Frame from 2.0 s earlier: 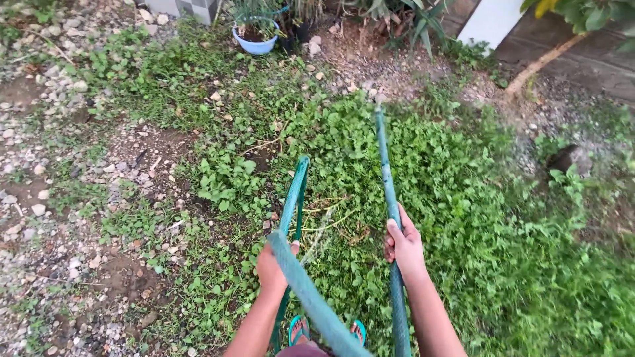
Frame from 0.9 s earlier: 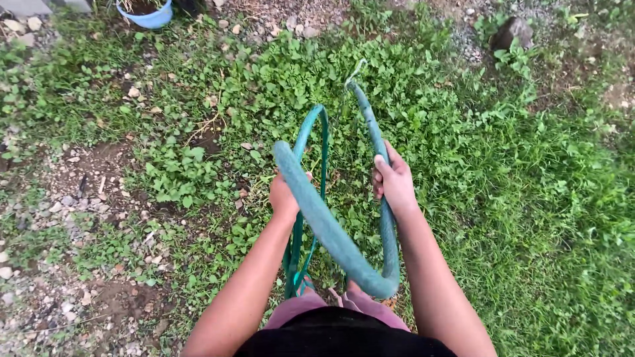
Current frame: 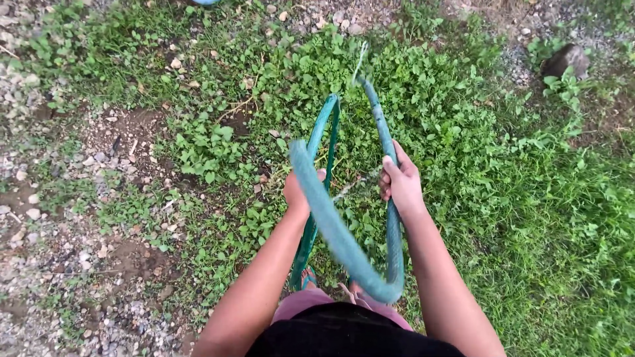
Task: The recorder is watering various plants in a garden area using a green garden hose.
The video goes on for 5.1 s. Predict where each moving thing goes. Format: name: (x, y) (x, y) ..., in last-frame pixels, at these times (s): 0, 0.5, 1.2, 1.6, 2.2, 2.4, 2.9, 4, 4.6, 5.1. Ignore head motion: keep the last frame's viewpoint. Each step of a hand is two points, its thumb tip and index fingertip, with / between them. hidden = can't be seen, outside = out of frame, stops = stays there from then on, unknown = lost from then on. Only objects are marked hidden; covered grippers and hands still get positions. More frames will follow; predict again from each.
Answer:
green garden hose: (322, 210) (314, 225) (315, 242) (321, 233) (326, 220) (305, 230) (295, 228) (301, 220) (290, 235) (280, 245)
left hand: (323, 176)/(314, 176) (320, 184)/(308, 184) (315, 202)/(301, 198) (312, 199)/(300, 198) (316, 181)/(303, 184) (308, 183)/(295, 183) (297, 183)/(282, 182) (291, 189)/(277, 189) (288, 189)/(275, 193) (289, 204)/(276, 205)
right hand: (383, 164)/(390, 143) (387, 171)/(393, 151) (413, 202)/(419, 183) (422, 204)/(429, 186) (397, 197)/(400, 180) (389, 191)/(392, 173) (387, 182)/(390, 163) (377, 185)/(378, 169) (382, 196)/(384, 181) (410, 224)/(408, 231)

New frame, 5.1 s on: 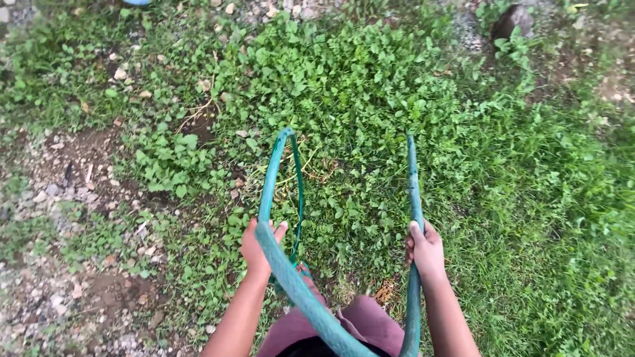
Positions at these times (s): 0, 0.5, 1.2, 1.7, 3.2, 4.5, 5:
green garden hose: (284, 271) (279, 292) (365, 319) (405, 316) (461, 241) (517, 236) (502, 242)
left hand: (285, 225)/(271, 228) (291, 247)/(274, 247) (378, 279)/(358, 272) (440, 273)/(424, 265) (487, 219)/(472, 213) (519, 211)/(496, 205) (504, 208)/(482, 203)
right hand: (411, 224)/(410, 231) (441, 278)/(454, 260) outside/(541, 344) (544, 356)/(554, 338) (590, 275)/(600, 264) outside (625, 250)/(619, 234)

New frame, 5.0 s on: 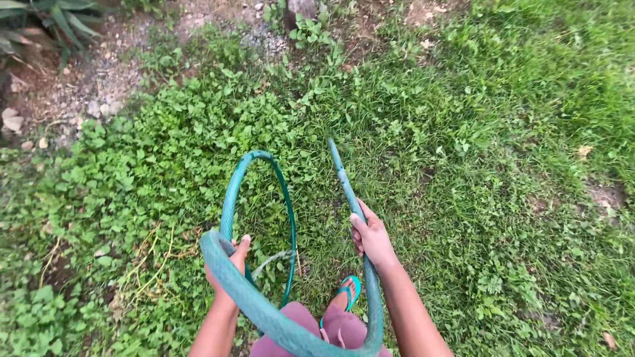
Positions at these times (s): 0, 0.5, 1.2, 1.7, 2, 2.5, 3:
green garden hose: (236, 286) (217, 340) outside outside outside outside outside
left hand: (247, 239)/(233, 244) (221, 273)/(210, 282) outside outside outside outside outside
right hand: (351, 218)/(354, 199) (335, 252)/(335, 241) (274, 306)/(273, 289) (258, 324)/(255, 304) (261, 303)/(256, 279) (249, 292)/(249, 277) (246, 298)/(243, 275)

